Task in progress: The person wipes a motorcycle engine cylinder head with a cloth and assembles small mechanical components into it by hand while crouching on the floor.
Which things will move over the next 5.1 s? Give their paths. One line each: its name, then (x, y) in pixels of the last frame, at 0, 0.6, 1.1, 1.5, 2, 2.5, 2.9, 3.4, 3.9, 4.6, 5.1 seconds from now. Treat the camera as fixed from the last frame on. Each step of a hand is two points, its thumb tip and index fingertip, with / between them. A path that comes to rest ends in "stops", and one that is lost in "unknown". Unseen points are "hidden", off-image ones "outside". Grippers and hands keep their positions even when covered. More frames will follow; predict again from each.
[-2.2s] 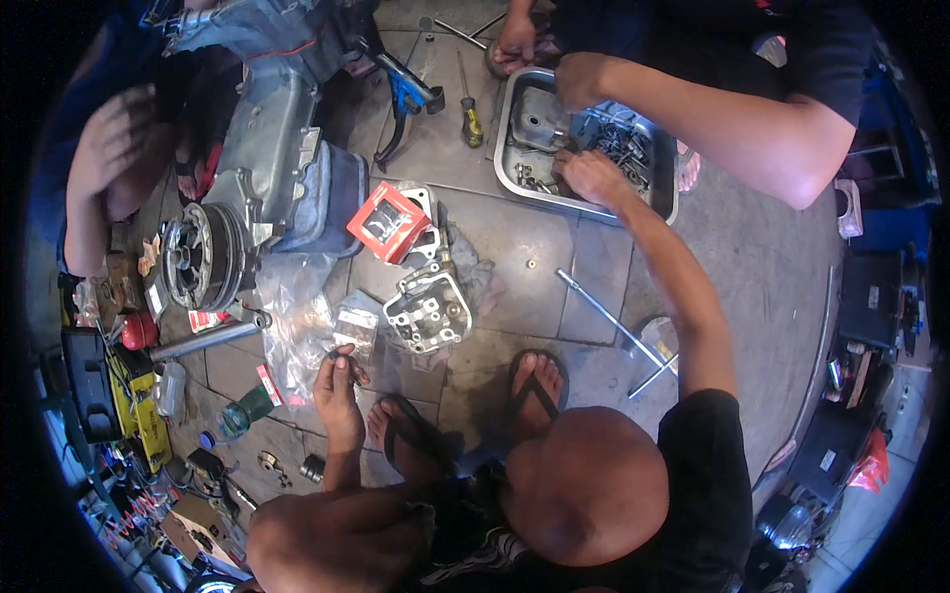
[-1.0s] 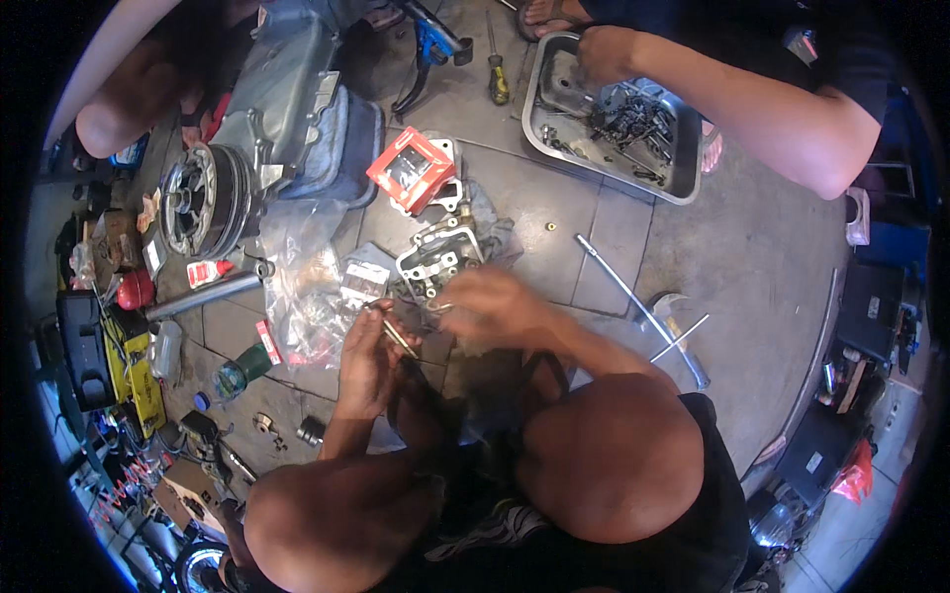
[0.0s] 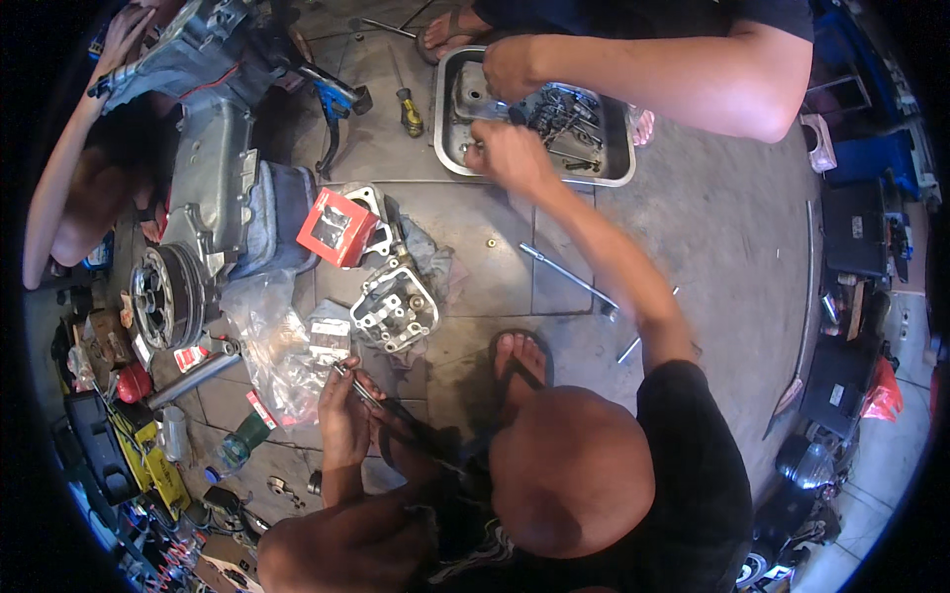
bunch of long steel bolts: (353, 381) (351, 378) (346, 378) (345, 376) (349, 371) (366, 369) (370, 374) (379, 384) (363, 376) (363, 359) (370, 367)
left hand: (347, 370)/(357, 358) (347, 370)/(355, 360) (345, 368)/(350, 356) (345, 366)/(352, 355) (345, 366)/(351, 355) (366, 362)/(373, 354) (374, 375)/(386, 361) (376, 381)/(388, 368) (366, 375)/(371, 362) stops
right hand: (473, 157)/(478, 145) (503, 219)/(499, 213) (572, 135)/(576, 135) (607, 116)/(607, 108) (599, 151)/(600, 152) (509, 259)/(511, 250) (387, 376)/(382, 361) (444, 271)/(431, 259) (560, 121)/(561, 115) (548, 112)/(551, 105) (551, 104)/(556, 96)

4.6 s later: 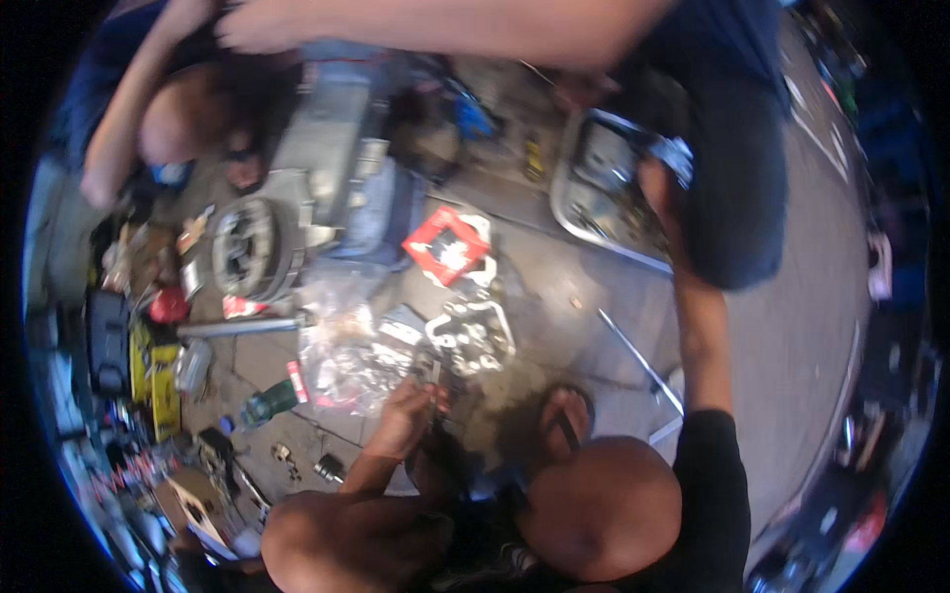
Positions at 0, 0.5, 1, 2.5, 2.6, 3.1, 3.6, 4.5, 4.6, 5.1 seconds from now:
bunch of long steel bolts: (427, 374) (432, 384) (450, 378) (414, 386) (410, 388) (411, 391) (421, 388) (421, 377) (412, 394) (413, 395)
grey metal valve cover: (606, 157) (606, 157) (606, 157) (661, 178) (626, 194) (596, 170) (604, 184) stops
left hand: (429, 387)/(433, 378) (431, 386)/(439, 376) (435, 372)/(450, 368) (398, 372)/(420, 375) (397, 374)/(419, 376) (398, 374)/(416, 373) (411, 372)/(427, 370) (403, 363)/(424, 359) (401, 367)/(417, 368) (406, 372)/(420, 375)
right hand: (655, 194)/(659, 188) (662, 190)/(667, 183) (450, 406)/(446, 387) (672, 184)/(671, 170) (653, 176)/(664, 172) (592, 184)/(622, 171) (642, 214)/(659, 216) (454, 423)/(446, 413) (463, 421)/(454, 412) (675, 221)/(677, 223)

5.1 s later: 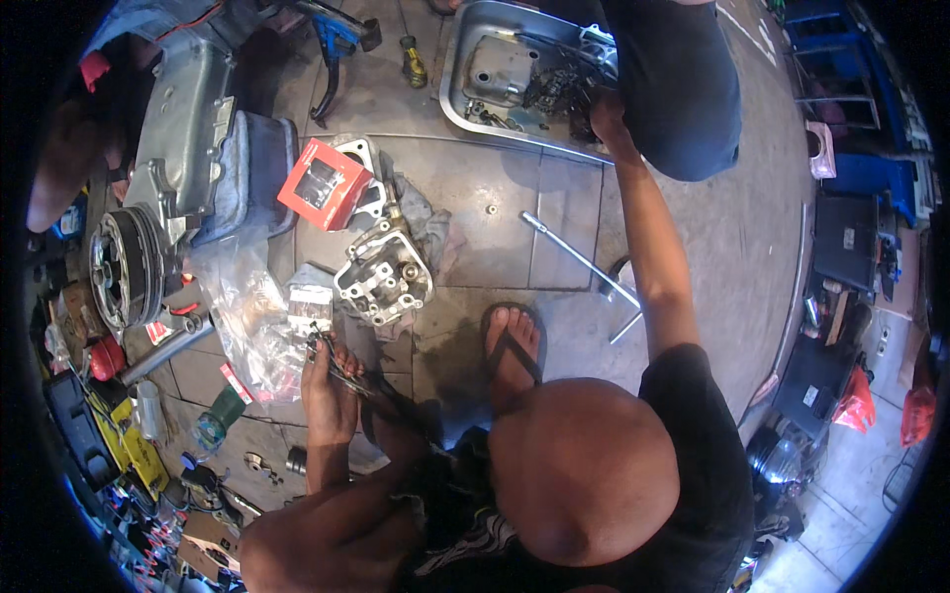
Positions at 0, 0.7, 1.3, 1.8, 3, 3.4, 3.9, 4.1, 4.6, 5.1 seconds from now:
bunch of long steel bolts: (335, 363) (332, 358) (341, 359) (351, 348) (331, 350) (334, 351) (314, 351) (303, 350) stops
long steel bolt: hidden hidden hidden (500, 228) (380, 343) (374, 342) (342, 360) (328, 361) hidden hidden
left hand: (319, 339)/(335, 337) (330, 350)/(335, 337) (346, 359)/(341, 333) (364, 361)/(351, 328) (344, 364)/(318, 328) (349, 364)/(320, 330) (331, 364)/(318, 334) (314, 365)/(307, 333) (307, 356)/(308, 329) (297, 353)/(291, 327)
right hand: (588, 101)/(590, 104) (579, 89)/(582, 90) (595, 120)/(597, 119) (510, 242)/(500, 230) (387, 353)/(371, 335) (380, 354)/(368, 340) (354, 354)/(355, 342) (343, 371)/(342, 357) (338, 372)/(338, 358) (552, 159)/(554, 138)

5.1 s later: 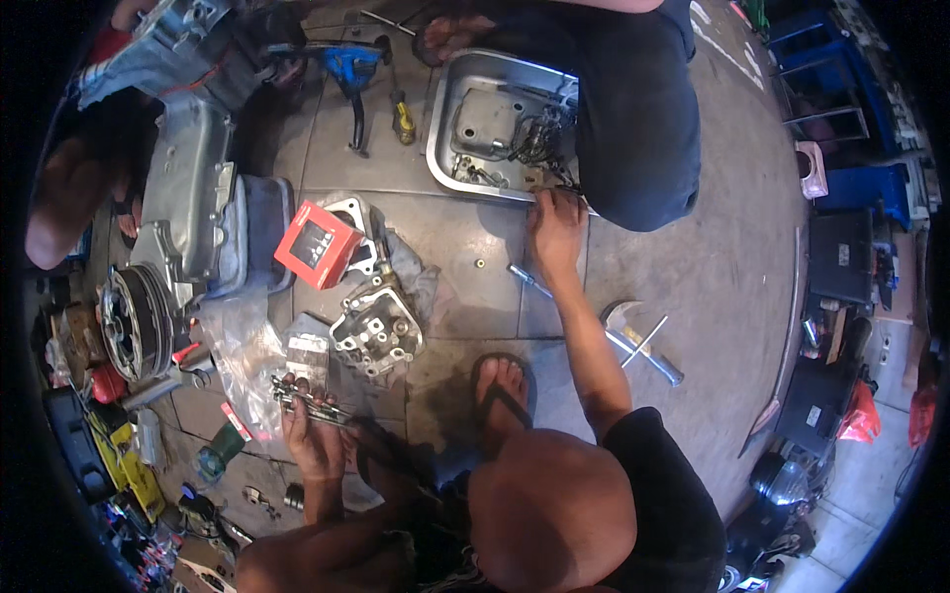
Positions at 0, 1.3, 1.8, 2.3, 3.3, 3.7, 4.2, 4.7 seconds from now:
bunch of long steel bolts: (301, 397) (305, 395) (354, 406) (350, 413) (360, 413) (365, 412) (373, 422) (357, 418)
steel parts tray: (512, 130) (496, 232) (490, 240) stops
long steel bolt: hidden hidden hidden hidden hidden hidden (365, 390) (341, 385)
left hand: (295, 399)/(288, 375) (319, 402)/(308, 380) (365, 418)/(347, 387) (361, 427)/(347, 391) (375, 426)/(359, 391) (383, 426)/(358, 389) (374, 424)/(385, 388) (358, 416)/(368, 386)
right hand: (534, 211)/(536, 191) (485, 317)/(488, 303) (381, 393)/(367, 377) (371, 406)/(346, 382) (377, 410)/(358, 389) (365, 431)/(335, 409) (364, 382)/(350, 369) (346, 377)/(346, 369)

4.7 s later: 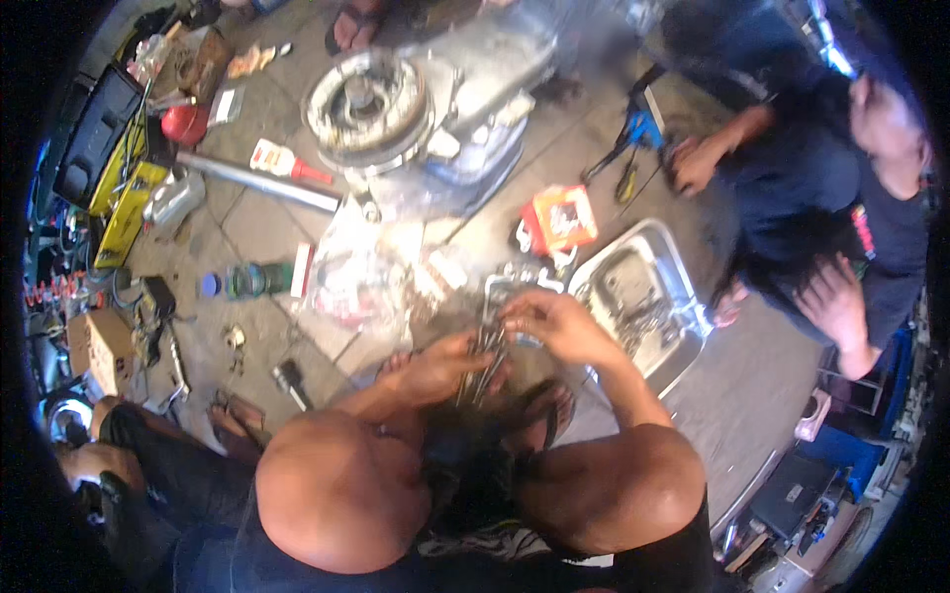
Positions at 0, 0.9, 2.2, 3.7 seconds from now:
bunch of long steel bolts: (482, 356) (408, 325) (441, 164) (482, 64)
long steel bolt: (499, 323) (654, 29) outside hidden
left hand: (493, 355)/(509, 340) (412, 331)/(425, 310) (461, 172)/(454, 154) (502, 78)/(479, 45)
right hand: (514, 321)/(511, 315) (696, 50)/(688, 33) outside (540, 64)/(537, 44)

